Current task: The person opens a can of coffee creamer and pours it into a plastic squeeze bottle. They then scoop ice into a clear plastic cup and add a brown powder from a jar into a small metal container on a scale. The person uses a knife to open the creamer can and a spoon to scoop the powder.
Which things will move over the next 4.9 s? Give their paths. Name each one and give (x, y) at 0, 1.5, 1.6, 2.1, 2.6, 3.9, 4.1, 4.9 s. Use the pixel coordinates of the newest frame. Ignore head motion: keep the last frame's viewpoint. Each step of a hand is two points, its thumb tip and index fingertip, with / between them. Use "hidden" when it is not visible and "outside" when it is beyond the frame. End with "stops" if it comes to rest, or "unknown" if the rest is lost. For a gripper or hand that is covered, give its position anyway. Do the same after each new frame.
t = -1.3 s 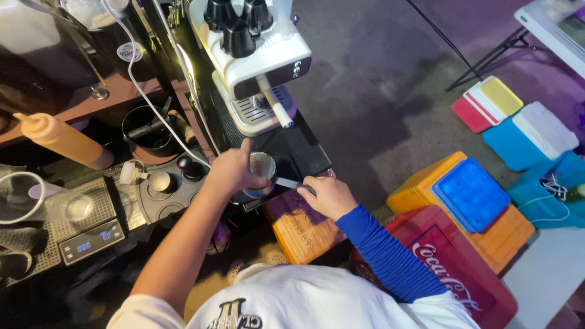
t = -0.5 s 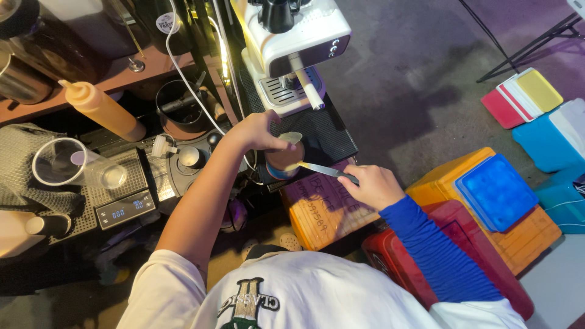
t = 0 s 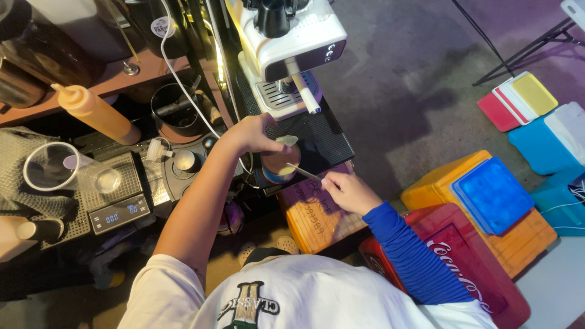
black-handled knife: (315, 178) (316, 187) (321, 191) (303, 190) (420, 187) outside outside outside
right hand: (324, 181)/(325, 184) (319, 196)/(324, 190) (324, 201)/(330, 197) (309, 189)/(304, 204) (406, 189)/(395, 204) outside outside outside

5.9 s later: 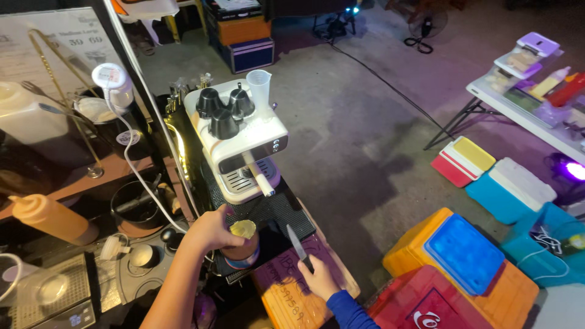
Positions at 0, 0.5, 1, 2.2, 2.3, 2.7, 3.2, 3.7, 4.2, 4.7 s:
black-handled knife: (302, 253) (289, 249) (291, 250) (296, 278) (296, 262) (273, 258) (279, 269) (308, 263) (334, 247) (341, 245)
left hand: (244, 245)/(228, 211) (245, 246)/(229, 211) (244, 244)/(229, 210) (244, 244)/(229, 209) (243, 244)/(229, 211) (242, 243)/(229, 211) (242, 241)/(229, 210) (248, 248)/(230, 219) (270, 248)/(248, 207) (297, 244)/(317, 256)
right hand: (299, 262)/(302, 263) (289, 258)/(293, 265) (294, 261)/(299, 264) (299, 286)/(305, 278) (296, 273)/(301, 269) (271, 257)/(273, 271) (279, 271)/(280, 285) (304, 275)/(306, 269) (321, 258)/(324, 265) (336, 245)/(319, 246)

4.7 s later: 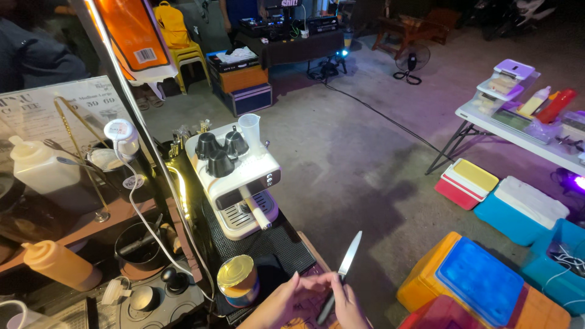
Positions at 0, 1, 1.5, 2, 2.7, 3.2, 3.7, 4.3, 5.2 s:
black-handled knife: (341, 275) (292, 289) (290, 294) (288, 282) (295, 298) (298, 303) (191, 204) hidden hidden
left hand: (295, 275)/(316, 287) outside/(265, 294) (269, 282)/(291, 300) (272, 277)/(286, 302) (266, 291)/(280, 292) (268, 294)/(276, 304) outside outside outside/(245, 326)
right hand: (335, 275)/(319, 278) (297, 300)/(300, 301) (299, 310)/(303, 305) (292, 293)/(298, 292) (301, 305)/(308, 308) (309, 308)/(305, 322) (204, 224)/(213, 210) (78, 121)/(81, 113) (229, 282)/(216, 319)

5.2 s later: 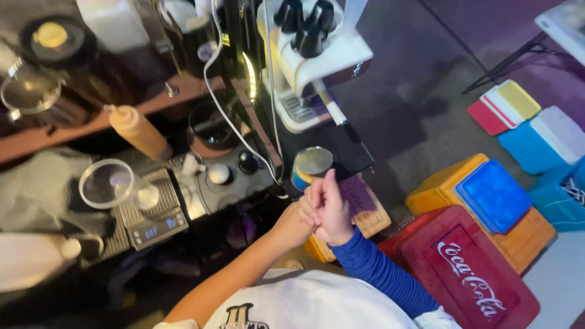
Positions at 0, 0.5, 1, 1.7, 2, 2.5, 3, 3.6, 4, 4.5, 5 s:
blue and yellow creamer can: (311, 168) (311, 168) (311, 168) (311, 168) (311, 168) (313, 170) (314, 169) (346, 146) (366, 142) (386, 185) (384, 236)
square translucent plastic bottle: (27, 260) (27, 260) (27, 260) outside (99, 306) (229, 278) (243, 274) (244, 256) (271, 226) (309, 220) (317, 236)
left hand: (321, 221)/(324, 212) (343, 251)/(343, 244) (52, 268)/outside (9, 320)/outside (123, 319)/(63, 307) (248, 293)/(209, 270) (262, 288)/(226, 268) (264, 268)/(228, 250) (286, 249)/(256, 217) (308, 256)/(295, 205) (305, 274)/(307, 217)
right hand: (334, 174)/(322, 204) (335, 195)/(335, 226) (250, 227)/(256, 241) (338, 230)/(339, 214) (323, 196)/(333, 154) (308, 193)/(317, 158) (306, 190)/(320, 159) (340, 174)/(357, 137) (354, 172)/(380, 130) (361, 219)/(397, 161) (360, 263)/(418, 187)

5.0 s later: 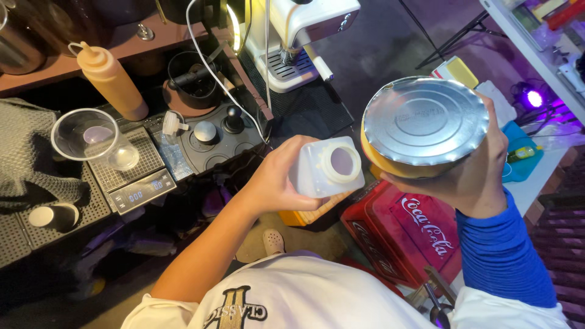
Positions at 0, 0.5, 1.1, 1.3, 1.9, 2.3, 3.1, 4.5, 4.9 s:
blue and yellow creamer can: (422, 130) (417, 128) (412, 122) (409, 121) (414, 123) (414, 126) (423, 125) (429, 127) (428, 129)
square translucent plastic bottle: (327, 168) (321, 170) (315, 173) (313, 175) (313, 179) (313, 181) (309, 185) stops
left hand: (321, 200)/(320, 146) (316, 202)/(316, 148) (309, 203)/(313, 153) (306, 207)/(311, 157) (305, 210)/(311, 161) (304, 212)/(309, 163) stops
right hand: (385, 172)/(445, 89) (379, 169)/(454, 78) (371, 157)/(446, 65) (372, 156)/(444, 64) (379, 153)/(454, 62) (384, 148)/(458, 64) (389, 146)/(472, 61) (406, 131)/(484, 58) (404, 141)/(480, 60)

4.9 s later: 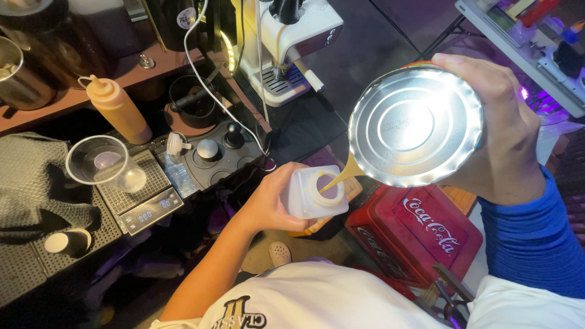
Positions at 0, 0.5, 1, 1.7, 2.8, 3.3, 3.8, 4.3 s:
right hand: (397, 140)/(452, 64) (399, 134)/(451, 60) (400, 138)/(454, 64) (400, 135)/(457, 62) (404, 122)/(458, 59) (409, 127)/(462, 57) (406, 121)/(460, 54) (404, 127)/(458, 56)

